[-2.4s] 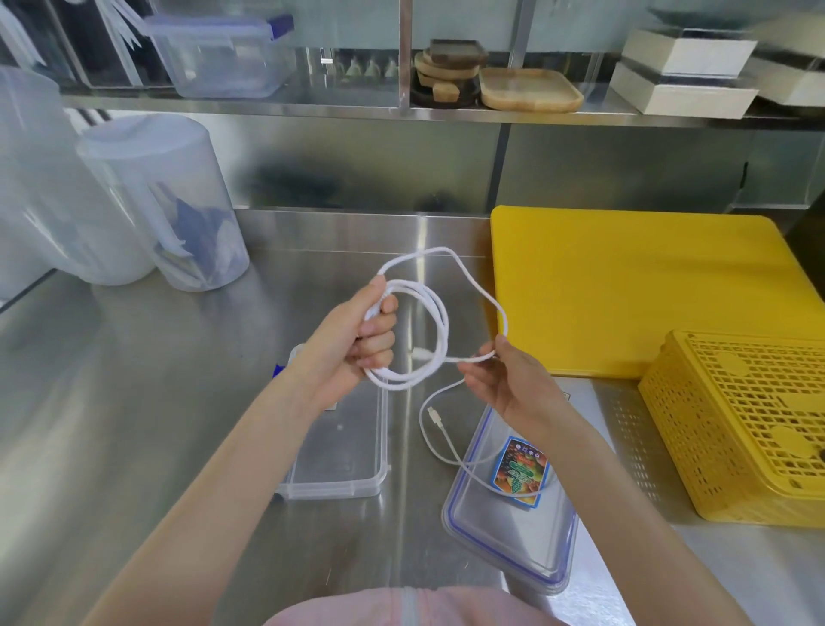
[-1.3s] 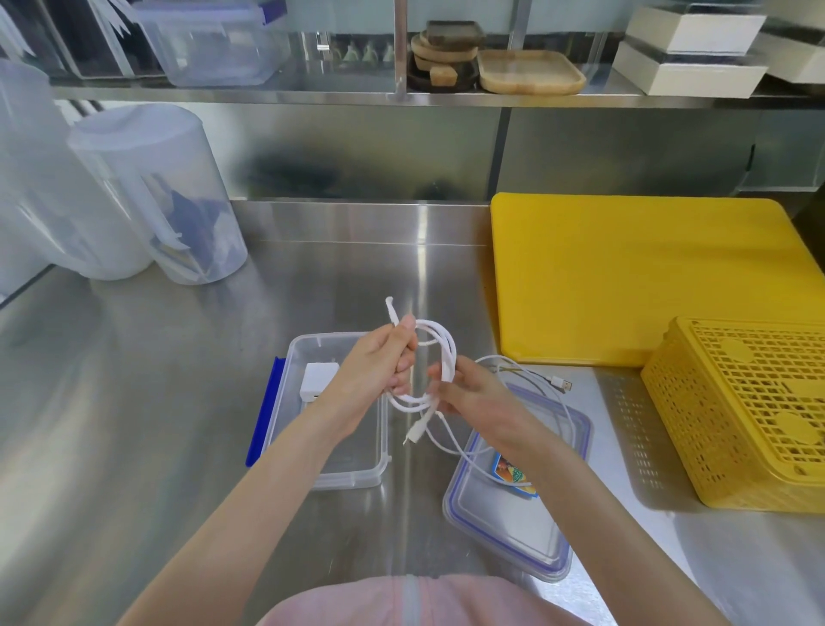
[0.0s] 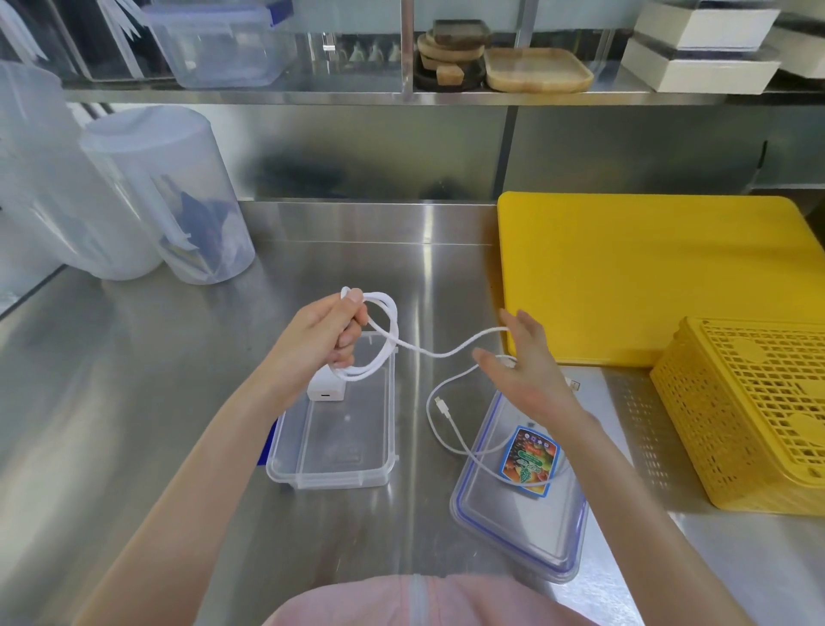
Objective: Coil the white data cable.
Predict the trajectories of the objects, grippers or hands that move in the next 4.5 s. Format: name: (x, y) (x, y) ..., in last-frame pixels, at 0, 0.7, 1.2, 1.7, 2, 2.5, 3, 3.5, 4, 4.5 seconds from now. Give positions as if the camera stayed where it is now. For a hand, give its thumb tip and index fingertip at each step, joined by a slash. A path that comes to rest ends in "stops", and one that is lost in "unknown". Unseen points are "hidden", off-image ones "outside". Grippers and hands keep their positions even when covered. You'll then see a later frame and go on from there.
white data cable: (387, 336) (403, 337) (407, 348) (425, 401) (417, 390) (368, 313) (438, 336) (445, 358) (425, 353) (380, 316)
left hand: (362, 290)/(367, 327) (369, 303)/(393, 331) (382, 323)/(404, 348) (429, 347)/(433, 372) (415, 331)/(403, 359) (320, 256)/(327, 286) (386, 306)/(388, 333) (415, 327)/(415, 360) (393, 317)/(396, 345) (325, 272)/(331, 298)
right hand: (470, 346)/(491, 305) (472, 309)/(464, 317) (436, 345)/(424, 339) (439, 364)/(431, 389) (451, 357)/(450, 374) (515, 377)/(508, 379) (472, 356)/(456, 366) (463, 332)/(440, 352) (445, 369)/(429, 380) (489, 413)/(481, 395)

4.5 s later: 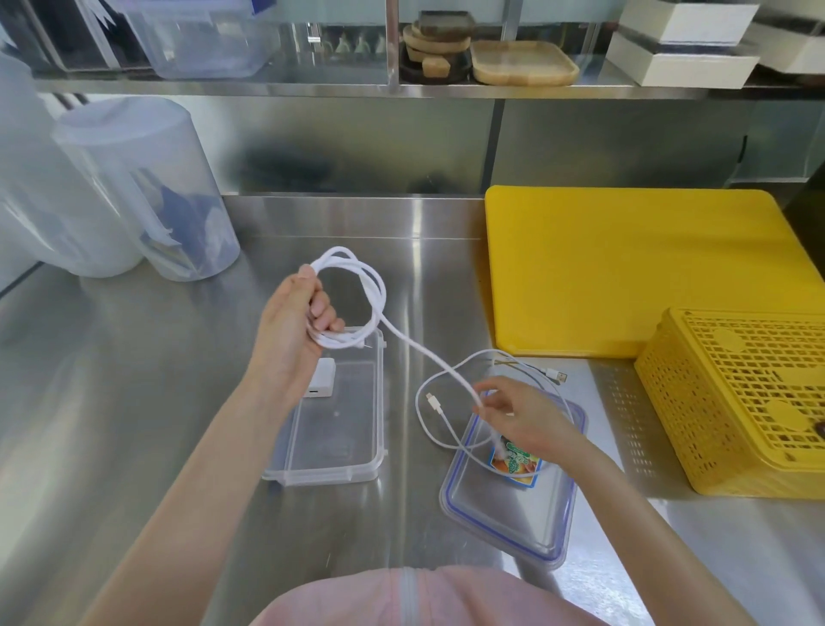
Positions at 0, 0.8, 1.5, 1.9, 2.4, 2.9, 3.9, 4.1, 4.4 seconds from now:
white data cable: (367, 310) (399, 313) (420, 390) (416, 374) (395, 333) (436, 348) (385, 328) (373, 323) (396, 332)
left hand: (310, 266)/(317, 292) (357, 290)/(377, 310) (419, 363)/(441, 393) (396, 315)/(394, 358) (345, 283)/(348, 326) (394, 313)/(397, 353) (336, 289)/(358, 319) (320, 282)/(342, 312) (352, 308)/(378, 330)
right hand: (478, 406)/(470, 388) (435, 327)/(418, 339) (440, 361)/(432, 357) (445, 352)/(435, 337) (497, 366)/(488, 384) (452, 334)/(425, 347) (457, 383)/(434, 389) (492, 368)/(470, 370) (532, 328)/(515, 323)

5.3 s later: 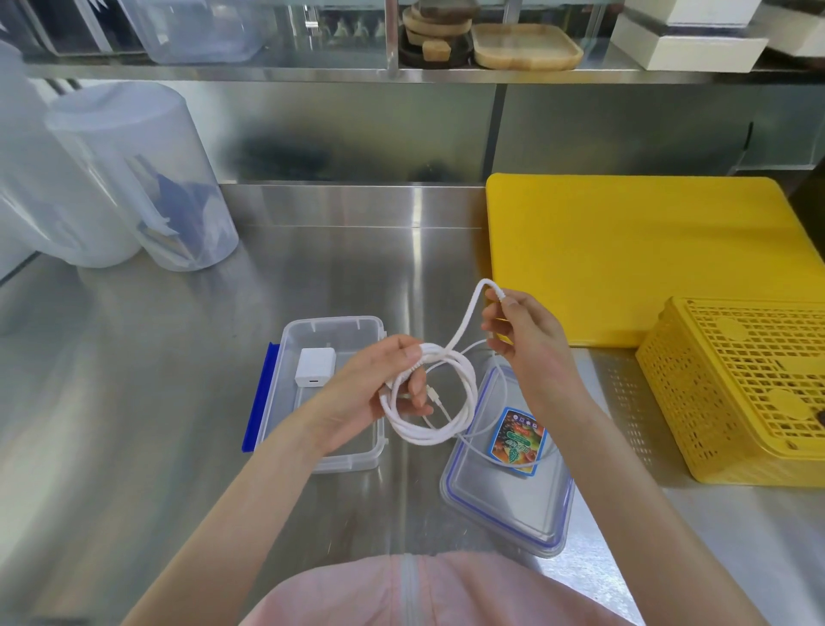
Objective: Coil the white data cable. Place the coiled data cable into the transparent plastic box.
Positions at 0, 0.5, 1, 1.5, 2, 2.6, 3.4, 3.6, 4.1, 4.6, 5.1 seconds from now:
white data cable: (434, 385) (426, 348) (434, 345) (428, 393) (423, 407) (410, 391) (380, 369) (366, 379) (295, 390) (299, 409) (315, 420)
left hand: (422, 347)/(431, 363) (392, 316)/(416, 321) (400, 334)/(411, 331) (435, 348)/(432, 347) (415, 342)/(418, 363) (407, 345)/(415, 350) (372, 343)/(381, 338) (356, 357)/(361, 354) (301, 378)/(303, 369) (299, 399)/(313, 396) (331, 399)/(325, 389)
right hand: (501, 300)/(483, 302) (451, 333)/(425, 362) (432, 361)/(422, 345) (426, 389)/(421, 326) (432, 351)/(410, 345) (479, 326)/(465, 332) (417, 378)/(411, 375) (408, 380)/(404, 377) (358, 380)/(352, 362) (367, 407)/(357, 402) (354, 401)/(348, 391)

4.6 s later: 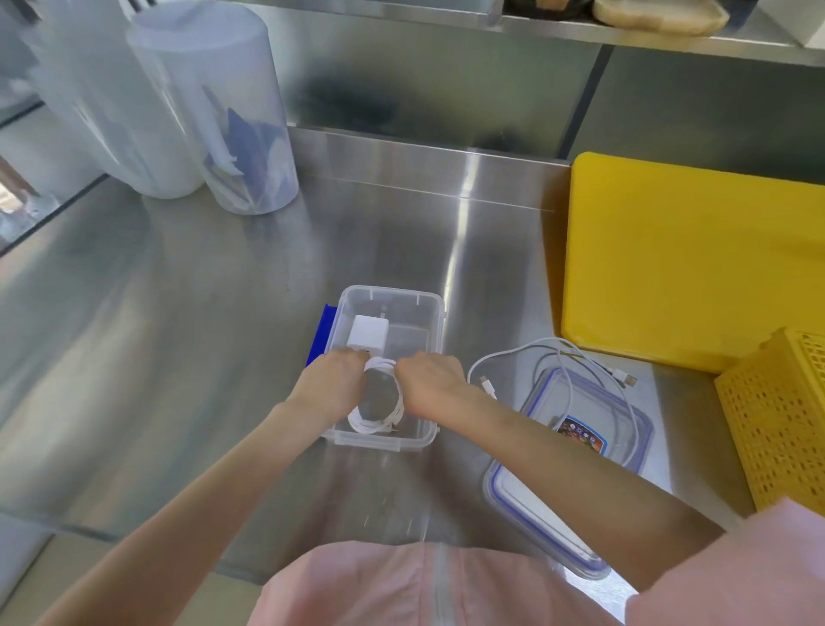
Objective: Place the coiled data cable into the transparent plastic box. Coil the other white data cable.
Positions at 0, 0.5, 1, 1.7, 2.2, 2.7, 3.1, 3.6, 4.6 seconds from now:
white data cable: (376, 396) (393, 412) (438, 420) stops
thin white data cable: (557, 383) (557, 383) (557, 383) (561, 402) (565, 367) (553, 359) (520, 345) (482, 375) (566, 387)
left hand: (352, 368)/(363, 367) (383, 374)/(376, 361) (481, 368)/(484, 357) (493, 418)/(494, 414) (529, 367)/(531, 386) (514, 291)/(527, 315) (441, 245)/(455, 252) (497, 304)/(533, 310) (522, 332)/(476, 365)
right hand: (420, 389)/(409, 382) (409, 382)/(402, 370) (539, 383)/(524, 361) (537, 456)/(539, 444) (573, 374)/(572, 380) (594, 326)/(581, 342) (599, 337)/(574, 345) (523, 379)/(491, 362) (552, 338)/(551, 359)

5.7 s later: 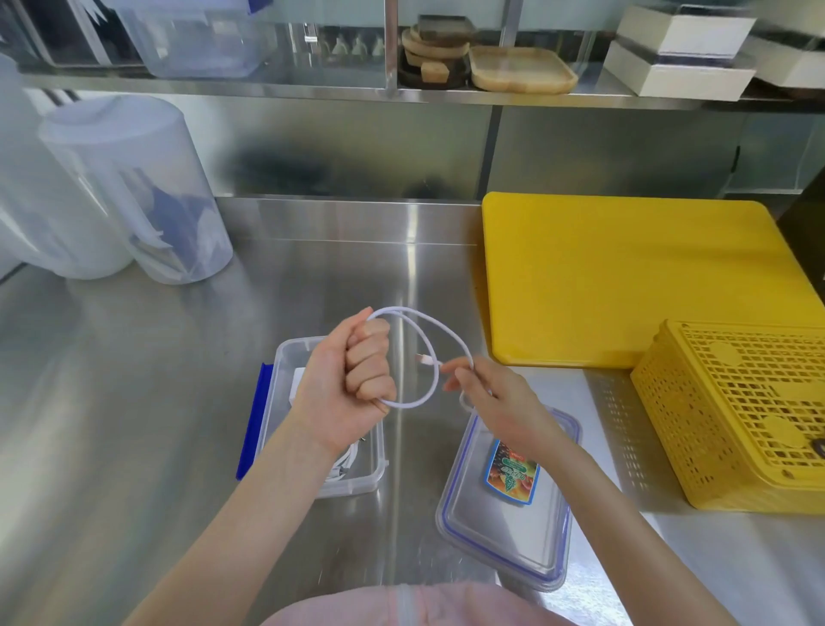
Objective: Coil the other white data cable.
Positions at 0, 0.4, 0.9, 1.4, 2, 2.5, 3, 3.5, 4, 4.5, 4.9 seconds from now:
thin white data cable: (419, 359) (413, 355) (399, 369) (396, 370) (437, 392) (438, 421) (439, 420) (418, 374) (406, 357) (411, 357) (430, 374)
left hand: (386, 327)/(371, 347) (381, 298)/(379, 321) (371, 310)/(382, 334) (388, 325)/(416, 335) (437, 361)/(442, 404) (438, 350)/(421, 404) (433, 366)/(438, 395) (379, 319)/(383, 349) (368, 300)/(369, 333) (365, 314)/(371, 346) (393, 328)/(398, 360)
right hand: (456, 363)/(439, 358) (447, 390)/(438, 381) (429, 415)/(408, 404) (440, 396)/(425, 397) (435, 389)/(454, 383) (427, 376)/(415, 360) (439, 359)/(434, 373) (485, 361)/(465, 371) (448, 370)/(437, 396) (460, 327)/(441, 330) (427, 340)/(424, 354)

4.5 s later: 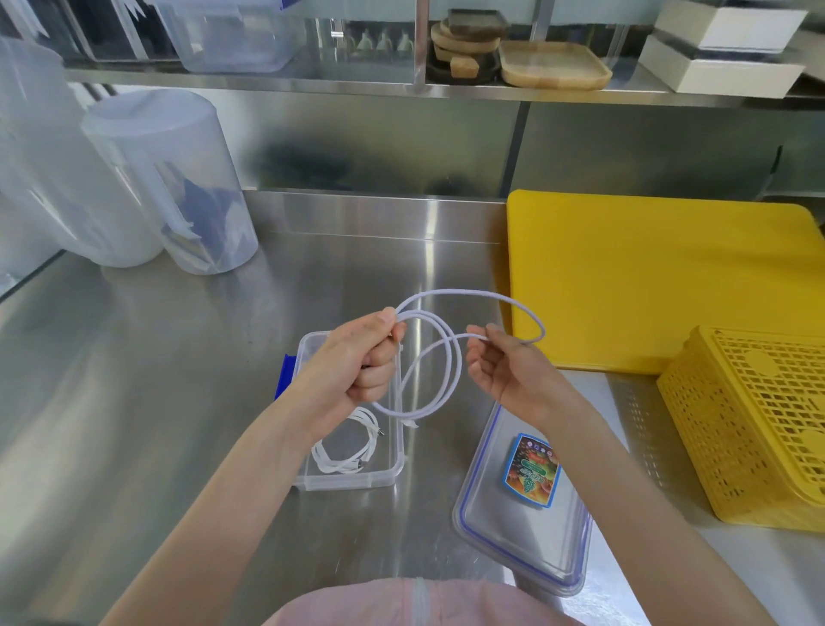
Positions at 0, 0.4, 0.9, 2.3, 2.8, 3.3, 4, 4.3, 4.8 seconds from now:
thin white data cable: (436, 354) (456, 372) (445, 365) (432, 344) (449, 359) (451, 414) (430, 363) (423, 361) (414, 343)
left hand: (392, 309)/(397, 341) (420, 324)/(424, 357) (405, 316)/(413, 348) (381, 298)/(401, 318) (417, 333)/(446, 349) (449, 343)/(466, 390) (389, 295)/(385, 331) (383, 297)/(378, 330) (372, 295)/(366, 324)
right hand: (485, 325)/(465, 328) (453, 338)/(451, 351) (439, 368)/(428, 363) (467, 321)/(468, 336) (480, 328)/(455, 345) (452, 363)/(457, 390) (456, 398)/(445, 407) (436, 439)/(441, 447) (448, 420)/(454, 432)

